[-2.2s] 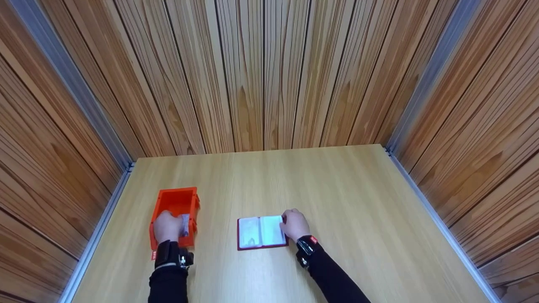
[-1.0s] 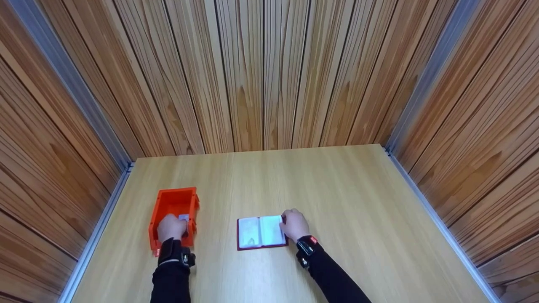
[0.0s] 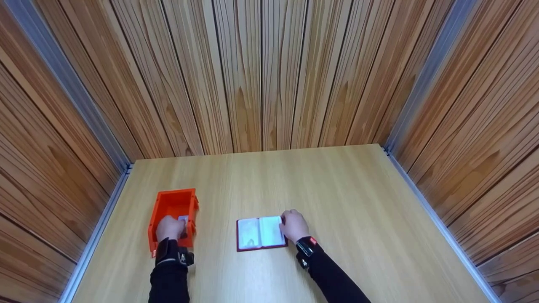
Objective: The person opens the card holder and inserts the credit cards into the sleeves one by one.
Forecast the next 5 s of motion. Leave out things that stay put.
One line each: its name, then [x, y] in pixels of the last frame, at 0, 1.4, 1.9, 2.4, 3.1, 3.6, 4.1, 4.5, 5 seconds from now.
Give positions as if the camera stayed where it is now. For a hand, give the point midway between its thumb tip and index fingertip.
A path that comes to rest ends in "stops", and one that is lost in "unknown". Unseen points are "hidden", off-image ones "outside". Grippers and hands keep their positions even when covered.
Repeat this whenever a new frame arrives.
white credit card: [183, 225] [182, 221] [178, 207] [179, 196] [195, 193] [195, 194] [193, 194] [192, 193] [179, 197]
left hand: [185, 227] [183, 219] [176, 204] [176, 193] [191, 191] [191, 191] [190, 191] [187, 191] [175, 194]

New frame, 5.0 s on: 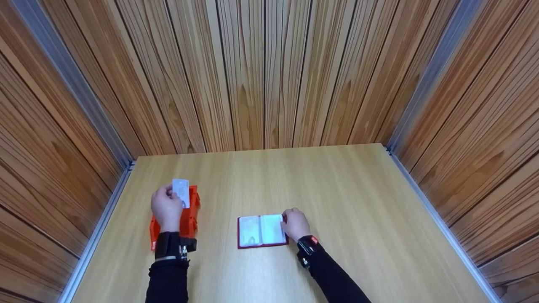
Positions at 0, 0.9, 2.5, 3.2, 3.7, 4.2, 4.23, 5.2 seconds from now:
white credit card: [181, 194] [182, 215] hidden hidden [183, 224] stops
left hand: [177, 191] [179, 211] unknown

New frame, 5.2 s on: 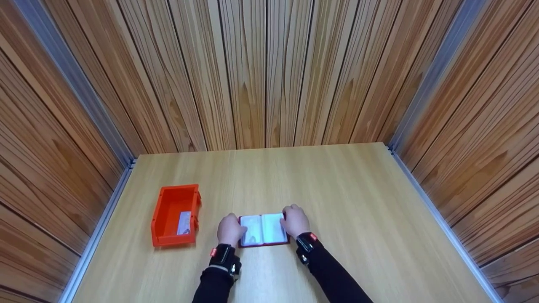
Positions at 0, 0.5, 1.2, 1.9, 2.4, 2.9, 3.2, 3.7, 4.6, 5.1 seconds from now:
right hand: [286, 217] [280, 216] [279, 218] [279, 219] [278, 223] [276, 224] [276, 224] [279, 222] [270, 221] [263, 222]

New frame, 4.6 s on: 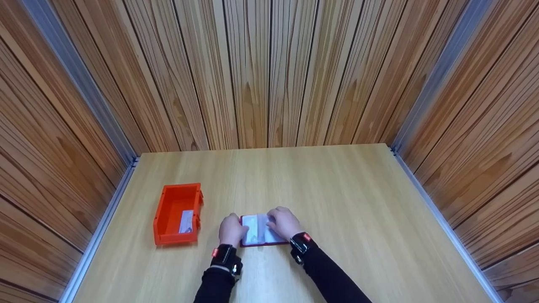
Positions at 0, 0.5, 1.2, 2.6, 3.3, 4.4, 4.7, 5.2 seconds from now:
left hand: [248, 227] [247, 227] [244, 225] [246, 228] [246, 228] [246, 224] [238, 209] [198, 195]
right hand: [272, 221] [265, 222] [264, 226] [266, 223] [286, 219] stops

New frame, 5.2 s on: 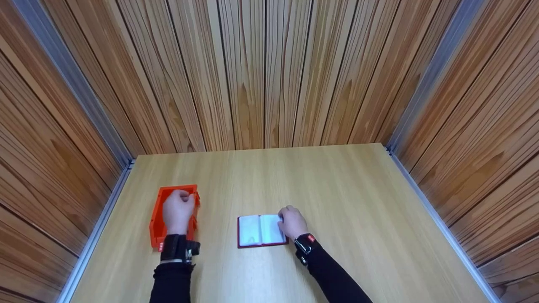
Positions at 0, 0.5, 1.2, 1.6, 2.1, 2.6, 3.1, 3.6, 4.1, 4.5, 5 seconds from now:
white credit card: [183, 223] [183, 223] [183, 223] [185, 221] [185, 221] [185, 221] [185, 218] [185, 205] [188, 192] [208, 195] [229, 205]
left hand: [195, 196] [184, 211] [186, 224] [186, 224] [187, 224] [187, 224] [186, 219] [184, 206] [184, 190] [204, 193] [225, 202]

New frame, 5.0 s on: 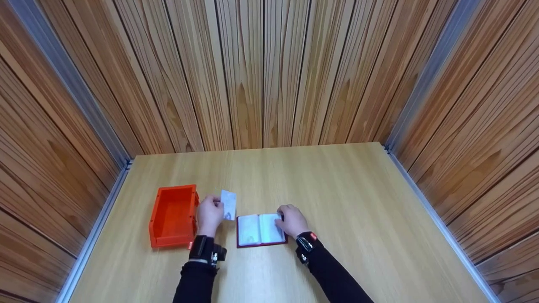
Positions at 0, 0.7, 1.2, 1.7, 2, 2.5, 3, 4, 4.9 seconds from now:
white credit card: [228, 205] [257, 213] [260, 215] [266, 215] [268, 217] [266, 218] [263, 224] [256, 228] [252, 229]
left hand: [224, 202] [253, 211] [255, 214] [245, 217] [242, 225] stops
right hand: [281, 217] [269, 210] [270, 212] [277, 212] [278, 213] [277, 215] [273, 221] [265, 224] [263, 230]

